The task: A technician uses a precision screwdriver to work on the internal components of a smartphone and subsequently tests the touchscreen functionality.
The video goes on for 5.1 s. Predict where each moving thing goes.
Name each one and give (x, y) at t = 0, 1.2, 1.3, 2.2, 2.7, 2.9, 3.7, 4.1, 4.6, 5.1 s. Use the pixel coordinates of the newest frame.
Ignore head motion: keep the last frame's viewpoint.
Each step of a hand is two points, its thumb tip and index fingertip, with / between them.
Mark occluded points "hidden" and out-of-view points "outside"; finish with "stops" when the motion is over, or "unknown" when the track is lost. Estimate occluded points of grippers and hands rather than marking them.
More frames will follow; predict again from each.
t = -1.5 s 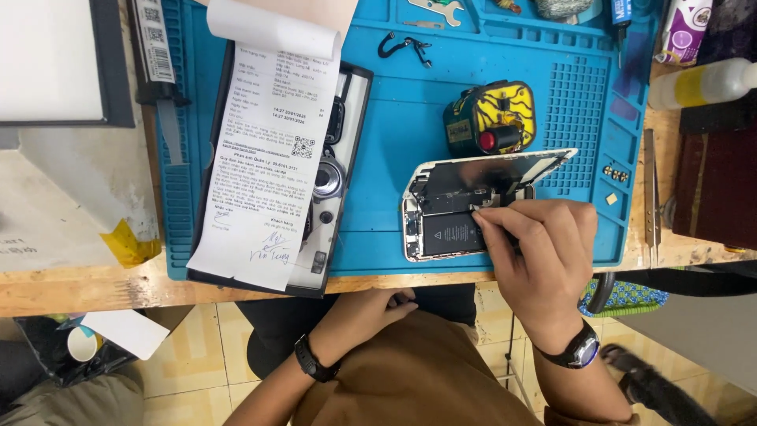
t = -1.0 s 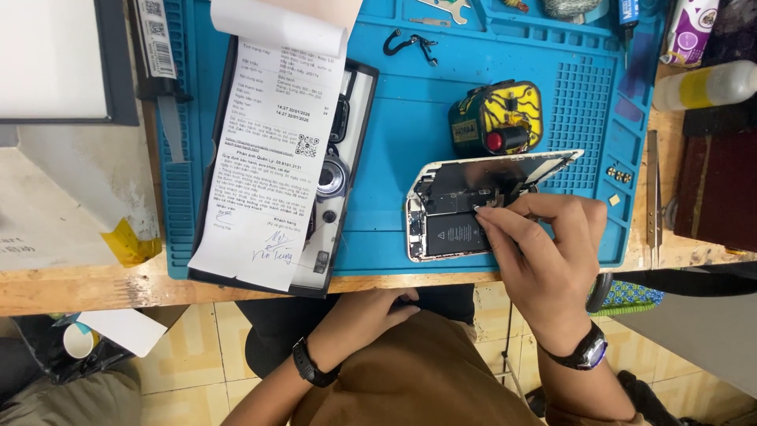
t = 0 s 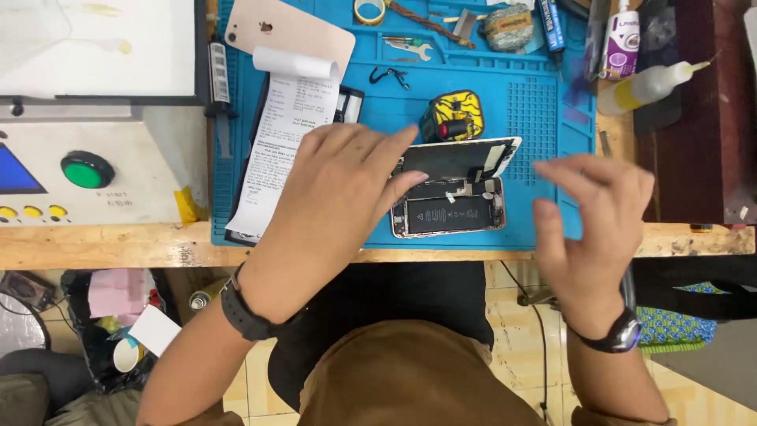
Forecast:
white and rose-gold smartphone: (450, 199) (476, 215) (494, 216) (477, 219) (487, 233) (491, 236) (472, 235) (441, 253) (488, 246) (539, 256)
left hand: (420, 181)/(413, 132) (471, 265)/(471, 159) (491, 269)/(468, 165) (480, 300)/(445, 176) (466, 237)/(471, 228) (465, 240)/(471, 231) (478, 270)/(450, 188) (456, 258)/(454, 243) (475, 256)/(472, 244) (518, 290)/(516, 266)
right hand: (546, 194)/(539, 167) (502, 252)/(480, 204) (512, 247)/(499, 203) (494, 238)/(478, 214) (487, 287)/(491, 246) (514, 249)/(503, 227) (498, 250)/(500, 222) (461, 258)/(456, 227) (503, 244)/(486, 221) (556, 271)/(545, 249)

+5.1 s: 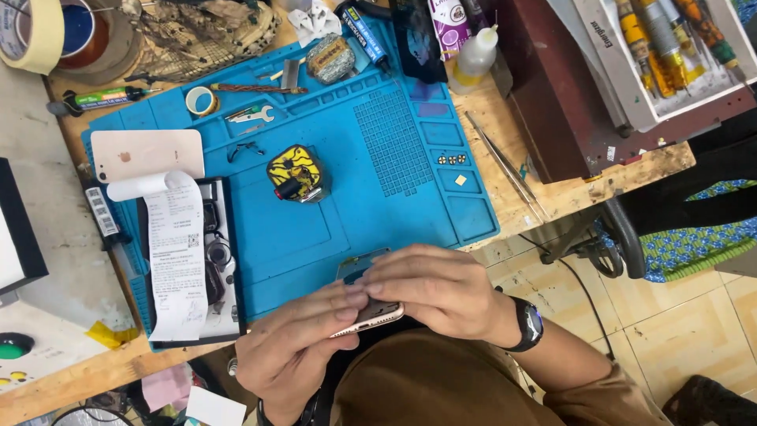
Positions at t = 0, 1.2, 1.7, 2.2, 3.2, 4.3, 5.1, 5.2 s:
white and rose-gold smartphone: (368, 296) (320, 300) (318, 300) (318, 297) (321, 297) (313, 294) (323, 294) (321, 294)
left hand: (360, 334)/(353, 310) (316, 322)/(306, 306) (314, 327)/(307, 306) (313, 321)/(306, 301) (309, 322)/(314, 304) (305, 317)/(308, 295) (320, 320)/(315, 303) (318, 319)/(317, 303)
right hand: (393, 302)/(372, 286) (436, 154)/(445, 158) (447, 149)/(448, 143) (444, 152)/(448, 154) (440, 157)/(444, 154) (372, 268)/(374, 270) (358, 306)/(357, 291) (357, 306)/(356, 290)

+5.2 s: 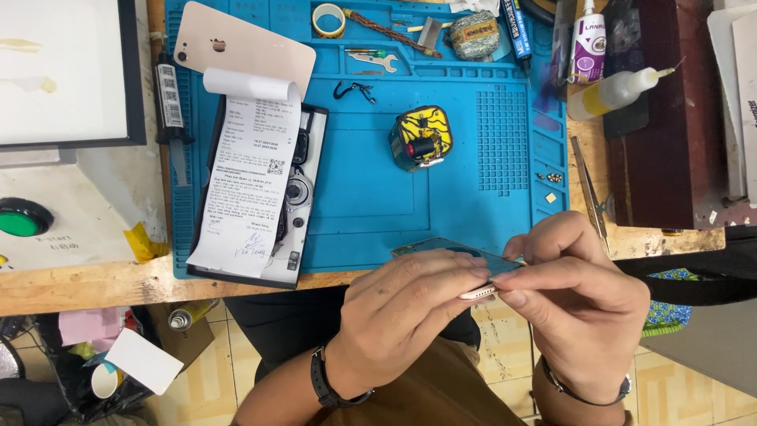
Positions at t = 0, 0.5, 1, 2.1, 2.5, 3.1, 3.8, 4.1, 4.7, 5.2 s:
white and rose-gold smartphone: (471, 267) (467, 268) (467, 269) (473, 271) (461, 265) (458, 256) (427, 254) (397, 244) (406, 250) (404, 251)
left hand: (477, 293)/(480, 276) (473, 294)/(478, 274) (468, 290)/(471, 272) (463, 284)/(460, 265) (450, 277)/(450, 262) (448, 273)/(446, 256) (417, 262)/(411, 248) (385, 254)/(378, 240) (393, 262)/(390, 244) (390, 264)/(390, 244)
right hand: (502, 290)/(504, 274) (499, 291)/(499, 281) (512, 277)/(493, 263) (552, 170)/(560, 177) (582, 163)/(586, 165) (476, 217)/(485, 221) (468, 213)/(470, 212) (481, 208)/(483, 195) (466, 213)/(469, 210) (455, 218)/(455, 203)

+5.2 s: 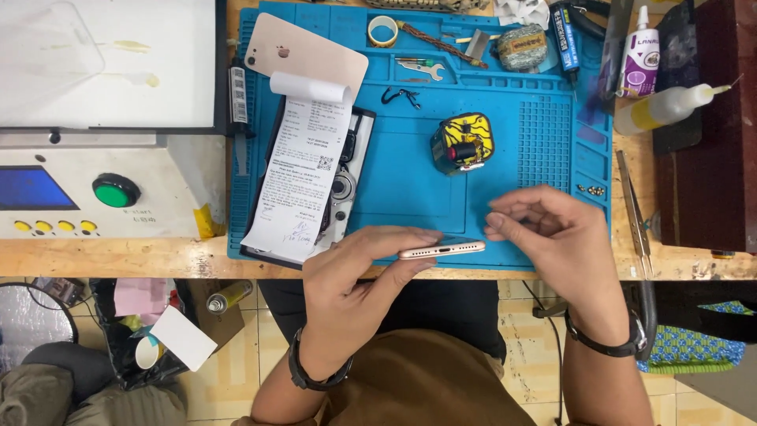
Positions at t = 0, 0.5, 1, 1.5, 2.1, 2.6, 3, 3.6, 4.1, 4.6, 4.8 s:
white and rose-gold smartphone: (441, 248) (453, 264) (442, 267) (443, 265) (440, 264) (441, 265) (437, 259) (436, 257) (439, 255) (427, 252) (436, 258)
left hand: (427, 259)/(428, 240) (453, 271)/(454, 255) (447, 273)/(450, 255) (448, 271)/(451, 253) (449, 272)/(449, 251) (448, 274)/(448, 252) (447, 267)/(446, 249) (443, 265)/(442, 247) (431, 253)/(429, 233) (424, 254)/(422, 229) (434, 264)/(434, 235)
right hand: (490, 224)/(491, 210) (506, 259)/(495, 259) (482, 261)/(474, 251) (485, 256)/(474, 251) (482, 260)/(472, 250) (478, 261)/(473, 248) (474, 251)/(472, 241) (470, 259)/(473, 244) (512, 280)/(479, 248) outside outside

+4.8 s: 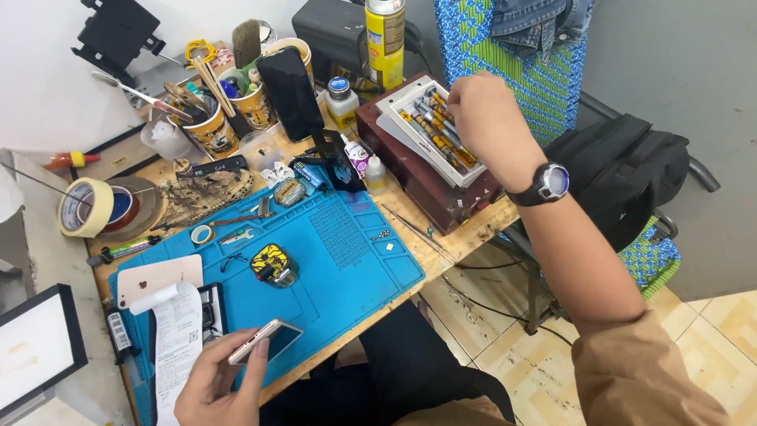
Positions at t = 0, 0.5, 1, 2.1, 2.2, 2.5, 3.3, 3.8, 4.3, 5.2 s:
white and rose-gold smartphone: (267, 341) (267, 345) (252, 341) (244, 349) (244, 349) stops
gray precision screwdriver with orange band: (441, 114) (448, 117) hidden (148, 305) (149, 305) (180, 320) (125, 357) (101, 369) (71, 383) (134, 337)
left hand: (267, 345)/(256, 328) (268, 348)/(262, 334) (258, 342)/(256, 333) (246, 350)/(248, 339) (246, 351)/(248, 340) (244, 351)/(246, 342) stops
right hand: (457, 105)/(453, 113) (443, 99)/(466, 102) (390, 80)/(399, 81) (260, 296)/(239, 232) (263, 295)/(238, 233) (264, 325)/(254, 287) (273, 353)/(208, 307) (258, 347)/(187, 316) (247, 341)/(166, 328) (260, 315)/(228, 273)

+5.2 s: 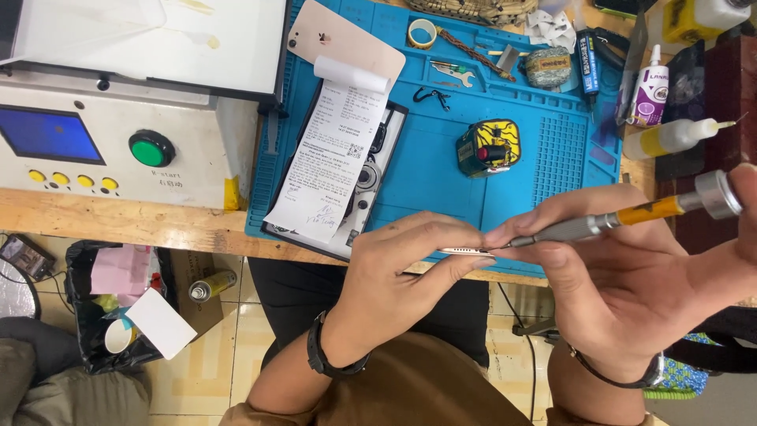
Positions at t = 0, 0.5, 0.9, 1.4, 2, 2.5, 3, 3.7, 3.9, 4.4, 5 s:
white and rose-gold smartphone: (472, 252) (469, 252) (470, 251) (472, 248) (472, 249) (470, 249) (470, 249) (494, 237) (542, 263) (509, 260) (507, 260)
gray precision screwdriver with orange band: (613, 220) (610, 224) (591, 269) (602, 260) (590, 266) (574, 258) (611, 248) hidden hidden hidden hidden
left hand: (483, 259)/(485, 248) (477, 257)/(483, 245) (476, 256)/(487, 245) (476, 255)/(485, 243) (476, 256)/(486, 244) (480, 257)/(487, 247) (478, 255)/(485, 243) (432, 265)/(423, 223) (484, 298)/(469, 273) (490, 323)/(467, 266) (488, 322)/(469, 275)
right hand: (543, 235)/(674, 189) (531, 246)/(540, 231) (537, 311)/(560, 239) (549, 323)/(577, 227) (542, 311)/(583, 231) (533, 305)/(601, 239) (592, 244)/(667, 215) (699, 315)/(625, 225) (619, 291)/(565, 205) (574, 245)/(513, 190) (571, 243)/(512, 189)

